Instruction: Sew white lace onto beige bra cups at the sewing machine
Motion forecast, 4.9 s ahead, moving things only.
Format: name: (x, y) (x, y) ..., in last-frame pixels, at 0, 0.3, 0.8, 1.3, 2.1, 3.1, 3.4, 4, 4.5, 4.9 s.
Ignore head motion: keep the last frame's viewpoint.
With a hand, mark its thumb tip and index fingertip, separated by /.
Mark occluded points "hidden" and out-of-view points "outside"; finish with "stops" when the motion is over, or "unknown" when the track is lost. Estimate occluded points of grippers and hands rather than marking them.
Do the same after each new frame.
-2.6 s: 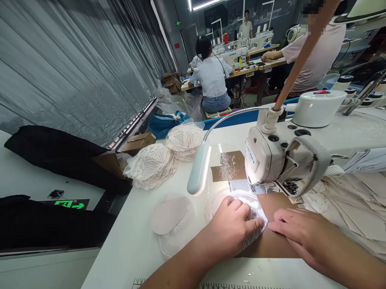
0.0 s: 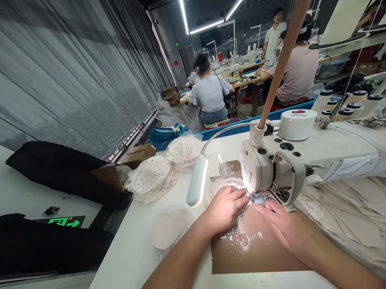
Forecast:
beige bra cup with white lace: (227, 198) (229, 201) (242, 233) (242, 232) (237, 212) (233, 202) (233, 202) (234, 204) stops
left hand: (242, 209)/(251, 199) (242, 210)/(245, 200) (254, 228)/(249, 224) (255, 230)/(256, 211) (247, 220)/(256, 208) (254, 228)/(256, 216) (251, 223)/(256, 216) (254, 225)/(256, 209) (251, 224)/(245, 224) (251, 223)/(247, 223)
right hand: (278, 218)/(255, 207) (275, 217)/(255, 208) (274, 220)/(259, 218) (275, 221)/(258, 217) (274, 219)/(258, 213) (272, 216)/(256, 209) (276, 221)/(253, 211) (278, 217)/(255, 205) (275, 226)/(256, 222) (277, 230)/(259, 229)

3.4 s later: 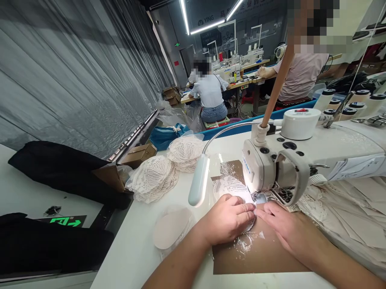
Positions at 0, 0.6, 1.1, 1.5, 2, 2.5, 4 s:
left hand: (252, 224)/(258, 217) (256, 226)/(257, 209) (253, 225)/(247, 224) (253, 223)/(248, 224) (256, 227)/(258, 222) (255, 220)/(258, 208) (254, 215)/(257, 208)
right hand: (278, 221)/(255, 211) (280, 217)/(257, 205) (277, 226)/(258, 222) (279, 231)/(261, 229) (274, 226)/(260, 225) (278, 225)/(258, 217) (279, 217)/(257, 206)

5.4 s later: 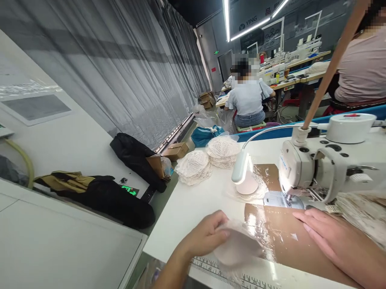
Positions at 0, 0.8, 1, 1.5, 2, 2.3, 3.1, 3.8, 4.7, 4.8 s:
beige bra cup with white lace: (239, 247) (289, 237) (292, 239) (281, 228) (275, 221) (273, 219) (269, 212) (265, 209) (267, 211) (268, 211)
left hand: (229, 233)/(228, 229) (277, 203)/(284, 203) (289, 219)/(292, 216) (285, 222)/(290, 203) (287, 231)/(294, 216) (290, 233)/(287, 218) (284, 223)/(286, 209) (289, 228)/(297, 215) (270, 208)/(268, 208) (269, 209)/(264, 210)
right hand: (308, 226)/(292, 215) (303, 227)/(292, 216) (304, 226)/(295, 219) (300, 219)/(290, 209) (314, 216)/(296, 211) (312, 220)/(294, 213) (314, 226)/(288, 210) (312, 222)/(291, 213) (296, 235)/(285, 228) (294, 235)/(284, 227)

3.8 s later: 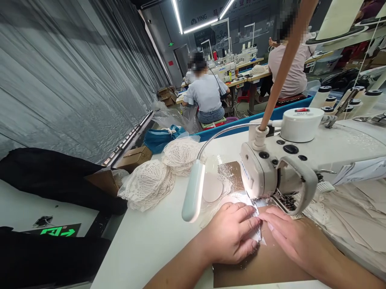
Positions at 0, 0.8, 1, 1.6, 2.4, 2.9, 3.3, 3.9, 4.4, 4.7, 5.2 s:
beige bra cup with white lace: (234, 225) (236, 227) (237, 227) (236, 224) (238, 226) (240, 225) (238, 220) (235, 212) stops
left hand: (259, 243)/(264, 222) (239, 221)/(237, 219) (238, 222)/(233, 224) (253, 228)/(257, 220) (248, 228)/(258, 214) (248, 226)/(257, 211) (247, 222)/(256, 208) (246, 215)/(249, 203) (255, 243)/(248, 223) (246, 228)/(241, 229) (243, 226)/(241, 229)
right hand: (276, 224)/(258, 217) (265, 244)/(255, 238) (264, 245)/(254, 238) (264, 246)/(255, 240) (278, 224)/(256, 213) (279, 221)/(257, 210) (276, 226)/(256, 215) (278, 224)/(254, 209) (275, 222)/(256, 211) (274, 226)/(256, 215) (275, 229)/(252, 218)

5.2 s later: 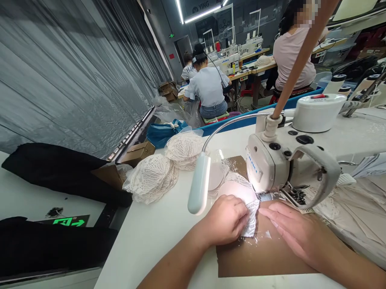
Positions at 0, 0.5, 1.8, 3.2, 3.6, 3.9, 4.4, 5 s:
left hand: (248, 219)/(245, 222) (249, 214)/(243, 222) (258, 227)/(262, 214) (258, 219)/(263, 208) (261, 228)/(260, 219) (262, 224)/(255, 225) (258, 223)/(255, 227) (258, 225)/(257, 223)
right hand: (280, 223)/(257, 211) (283, 229)/(259, 224) (285, 229)/(264, 226) (283, 233)/(265, 231) (281, 225)/(270, 227) (278, 222)/(270, 228) (272, 222)/(265, 227) (279, 232)/(266, 231)

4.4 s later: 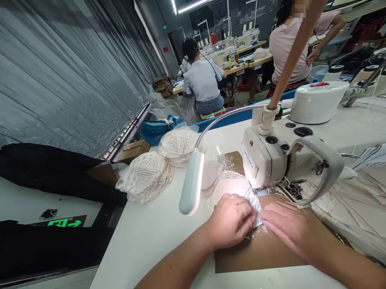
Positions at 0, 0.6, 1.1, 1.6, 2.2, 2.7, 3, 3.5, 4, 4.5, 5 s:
beige bra cup with white lace: (238, 202) (238, 202) (237, 202) (233, 194) (229, 188) (238, 203) (245, 211) (234, 209) (230, 215) (243, 217) (237, 209)
left hand: (255, 219)/(251, 222) (255, 220)/(253, 218) (254, 214)/(258, 201) (249, 210)/(258, 202) (246, 205)/(255, 191) (257, 222)/(247, 200) (264, 246)/(253, 223) (245, 208)/(236, 218) (238, 202)/(235, 212) (247, 240)/(244, 227) (261, 234)/(259, 218)
right hand: (268, 217)/(262, 222) (275, 227)/(262, 226) (279, 228)/(264, 229) (282, 216)/(258, 206) (287, 214)/(259, 201) (282, 212)/(260, 201) (279, 214)/(258, 206) (275, 216)/(262, 201) (249, 211)/(248, 213) (292, 269)/(273, 252) (284, 245)/(274, 244)

